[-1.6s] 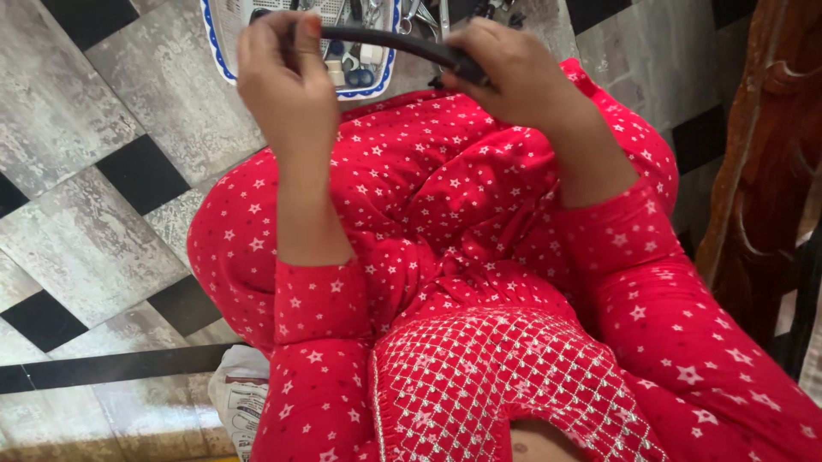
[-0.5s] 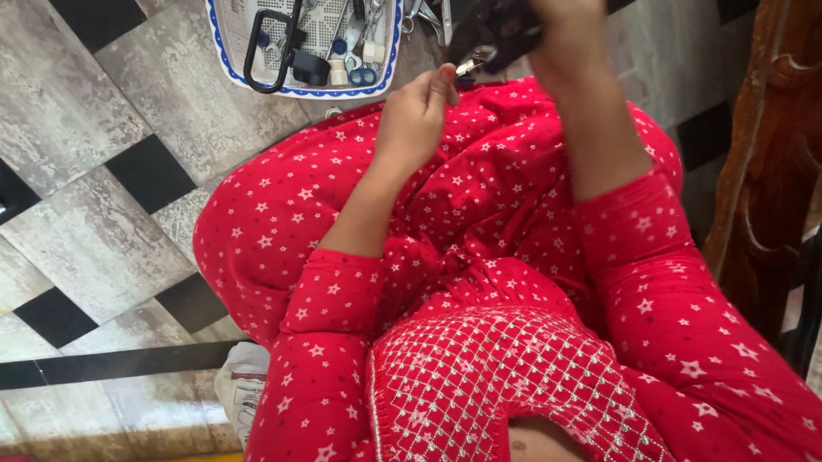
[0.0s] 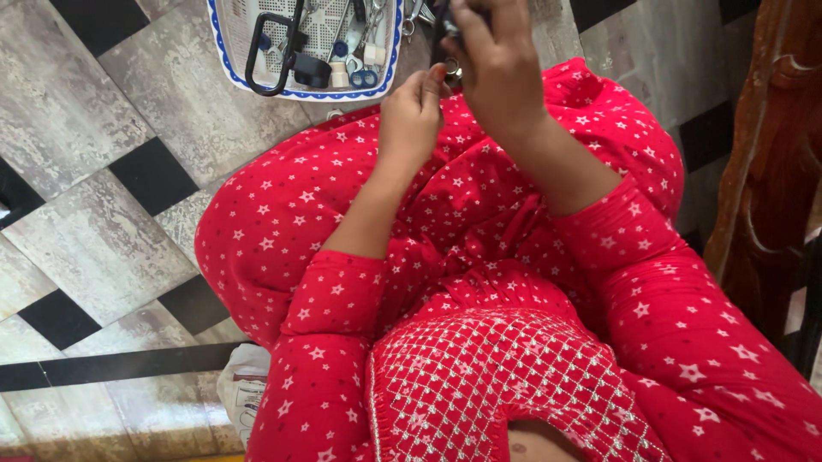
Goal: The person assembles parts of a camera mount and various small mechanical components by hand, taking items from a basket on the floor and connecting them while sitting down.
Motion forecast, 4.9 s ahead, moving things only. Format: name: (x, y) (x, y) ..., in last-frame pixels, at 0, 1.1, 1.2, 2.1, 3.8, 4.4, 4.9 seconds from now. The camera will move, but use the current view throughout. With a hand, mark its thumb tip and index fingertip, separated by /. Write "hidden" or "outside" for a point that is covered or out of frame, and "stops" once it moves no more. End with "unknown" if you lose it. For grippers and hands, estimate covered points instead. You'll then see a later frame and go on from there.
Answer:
curved black plastic arm: (439, 36) (438, 61) (436, 62) (471, 73) (532, 58) (432, 23) (358, 23)
black camera mount bracket with knobs: (453, 28) (464, 51) (463, 51) (444, 38) hidden (445, 127) (500, 86)
left hand: (438, 72)/(440, 88) (438, 93)/(432, 65) (436, 92)/(432, 63) (461, 94)/(446, 100) (475, 101)/(475, 86) (401, 62)/(397, 55) (362, 47)/(315, 7)
right hand: (453, 43)/(454, 6) (461, 54)/(459, 29) (460, 56)/(458, 29) (449, 34)/(436, 25) unknown

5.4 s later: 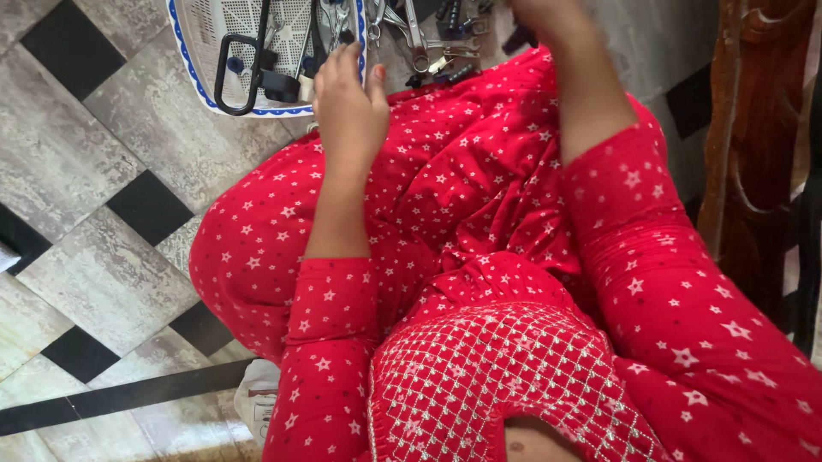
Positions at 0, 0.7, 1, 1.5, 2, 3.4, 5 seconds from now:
black camera mount bracket with knobs: (519, 37) (512, 57) (486, 75) (449, 63) (404, 54) (461, 20) (463, 19)
left hand: (377, 67)/(353, 45) (389, 73)/(363, 55) (413, 88)/(393, 57) (408, 71)/(403, 68) (392, 69)/(387, 56) (389, 45)/(390, 31) (453, 124)/(444, 113)
right hand: (492, 4)/outside (467, 92)/(466, 72) (424, 87)/(422, 67) (406, 58)/(418, 57) (382, 45)/(377, 29) (455, 1)/outside unknown

